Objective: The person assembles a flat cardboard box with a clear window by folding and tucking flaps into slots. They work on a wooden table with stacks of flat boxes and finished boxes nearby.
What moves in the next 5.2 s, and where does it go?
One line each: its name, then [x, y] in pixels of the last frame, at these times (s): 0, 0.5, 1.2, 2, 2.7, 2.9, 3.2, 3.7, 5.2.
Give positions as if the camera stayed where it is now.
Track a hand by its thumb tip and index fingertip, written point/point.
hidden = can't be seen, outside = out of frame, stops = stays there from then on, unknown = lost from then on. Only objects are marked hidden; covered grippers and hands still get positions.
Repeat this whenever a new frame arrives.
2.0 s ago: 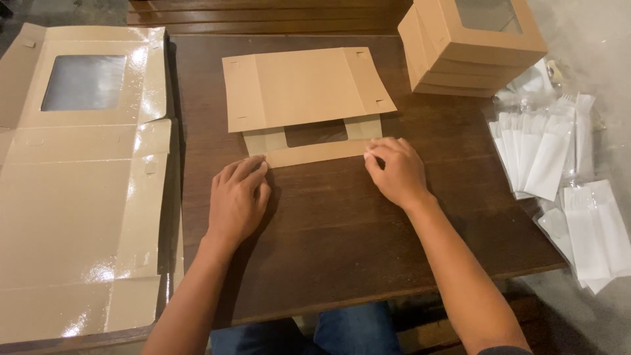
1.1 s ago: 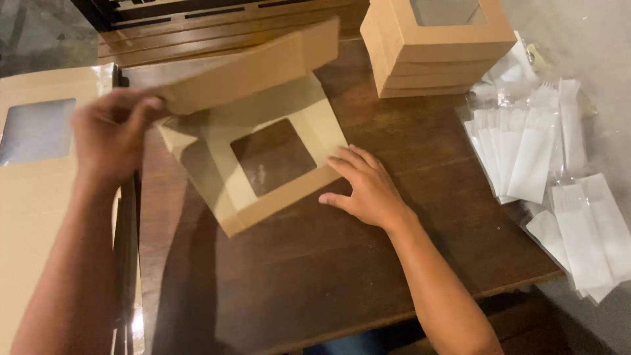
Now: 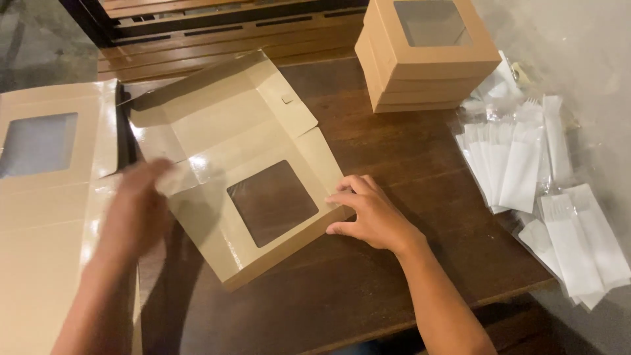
brown cardboard box blank with clear window: [242, 163] [247, 165] [264, 167] [277, 149] [271, 153] [270, 155] [268, 156] [266, 154] [264, 151]
left hand: [144, 188]/[166, 166] [206, 244]/[217, 205] [214, 233]/[224, 199] [218, 198]/[215, 208] [223, 199]/[205, 203] [226, 199]/[191, 177] [248, 205]/[229, 181] [254, 206]/[226, 180] [257, 207]/[225, 179]
right hand: [331, 233]/[326, 205] [334, 211]/[348, 212] [382, 179]/[363, 174] [341, 172]/[352, 181] [336, 172]/[357, 175] [333, 176]/[354, 155] [326, 183]/[327, 170] [295, 147]/[302, 120] [258, 171]/[266, 139]

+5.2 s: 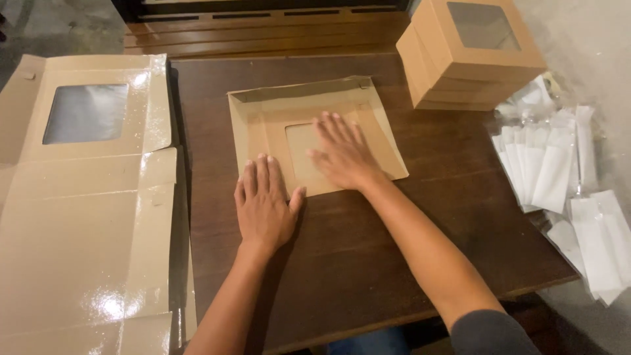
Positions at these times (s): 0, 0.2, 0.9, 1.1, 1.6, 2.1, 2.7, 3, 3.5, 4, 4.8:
left hand: [304, 192]/[272, 163] [303, 190]/[272, 162] [278, 187]/[275, 166] [278, 185]/[274, 165] [277, 185]/[273, 165] [329, 211]/[335, 184] [381, 208]/[377, 181] [333, 215]/[328, 190] [276, 212]/[269, 195] [269, 212]/[266, 195] [265, 216]/[262, 196]
right hand: [308, 157]/[313, 127] [349, 169]/[356, 141] [280, 221]/[281, 204] [293, 217]/[294, 205] [363, 198]/[363, 191] [390, 187]/[385, 184] [392, 185]/[385, 181] [391, 185]/[384, 181] [382, 188]/[381, 182] [285, 213]/[284, 203] [373, 194]/[369, 189]

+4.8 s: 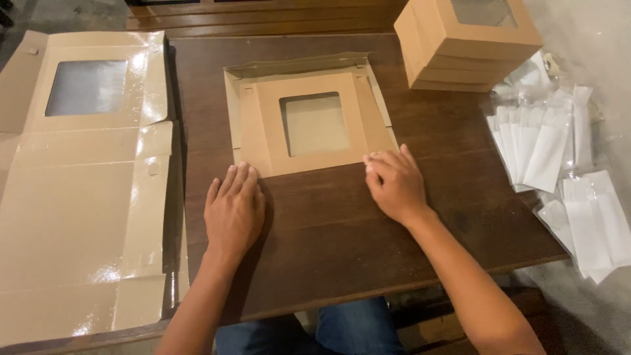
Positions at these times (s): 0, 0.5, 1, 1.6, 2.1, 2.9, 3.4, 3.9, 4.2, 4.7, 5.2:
brown cardboard box blank with clear window: [309, 116] [320, 131] [343, 155] [325, 145] [325, 141] [315, 138] stops
left hand: [257, 188]/[255, 169] [331, 234]/[323, 214] [393, 239]/[398, 206] [280, 233]/[272, 199] [292, 233]/[276, 198] [269, 186]/[256, 167] [267, 186]/[267, 178] [263, 185]/[266, 178] stops
right hand: [364, 171]/[361, 166] [386, 130]/[394, 125] [376, 116]/[387, 99] [362, 98]/[364, 90] [311, 144]/[304, 131] [277, 193]/[280, 155] [277, 208]/[281, 203] [270, 219]/[265, 209] [270, 220]/[261, 209] [284, 209]/[283, 201] [286, 210]/[289, 199]

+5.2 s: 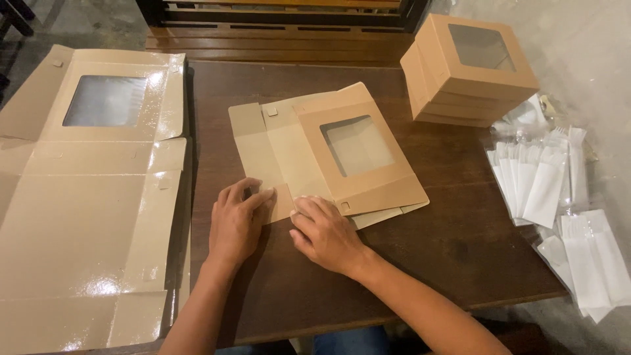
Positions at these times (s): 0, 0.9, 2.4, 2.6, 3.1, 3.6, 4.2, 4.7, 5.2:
brown cardboard box blank with clear window: [324, 160] [325, 159] [324, 157] [325, 162] [357, 154] [351, 150] [341, 143] stops
left hand: [266, 204]/[274, 196] [265, 204]/[271, 196] [271, 220]/[271, 196] [268, 219]/[272, 198] [264, 220]/[277, 212] [308, 259]/[298, 212] [278, 199]/[264, 205] [269, 193]/[258, 198] [269, 197]/[270, 184]
right hand: [290, 230]/[294, 220] [282, 236]/[278, 222] [297, 226]/[294, 205] [319, 205]/[319, 184] [401, 164]/[401, 154] [368, 179]/[364, 166] [351, 196]/[350, 181] [346, 182]/[356, 152] [343, 183]/[349, 171]

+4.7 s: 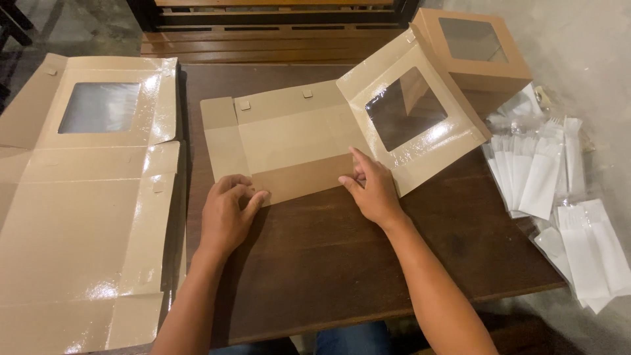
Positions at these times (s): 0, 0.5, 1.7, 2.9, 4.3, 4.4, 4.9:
left hand: [265, 194]/[254, 199] [264, 198]/[265, 185] [258, 195]/[270, 190] [313, 214]/[308, 189] [317, 223]/[306, 196] [310, 226]/[298, 199] [273, 219]/[268, 199]
right hand: [341, 180]/[351, 150] [339, 182]/[344, 169] [285, 215]/[285, 208] [352, 185]/[352, 182] [349, 183]/[346, 172] stops

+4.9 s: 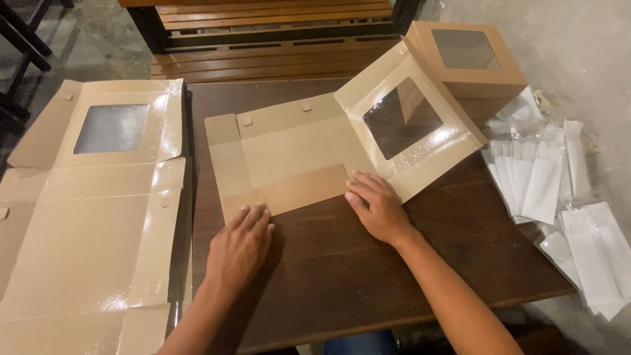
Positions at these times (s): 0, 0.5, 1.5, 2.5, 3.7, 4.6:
brown cardboard box blank with clear window: [333, 146] [331, 142] [331, 144] [326, 144] [287, 168] [283, 168]
left hand: [273, 229]/[268, 210] [256, 226]/[265, 210] [255, 230]/[262, 206] [233, 193]/[196, 169] [309, 226]/[302, 217] [297, 205]/[301, 198]
right hand: [349, 195]/[346, 184] [305, 218]/[307, 204] [326, 212]/[326, 205] [344, 206]/[347, 194] [324, 230]/[323, 220] [309, 224]/[310, 224]

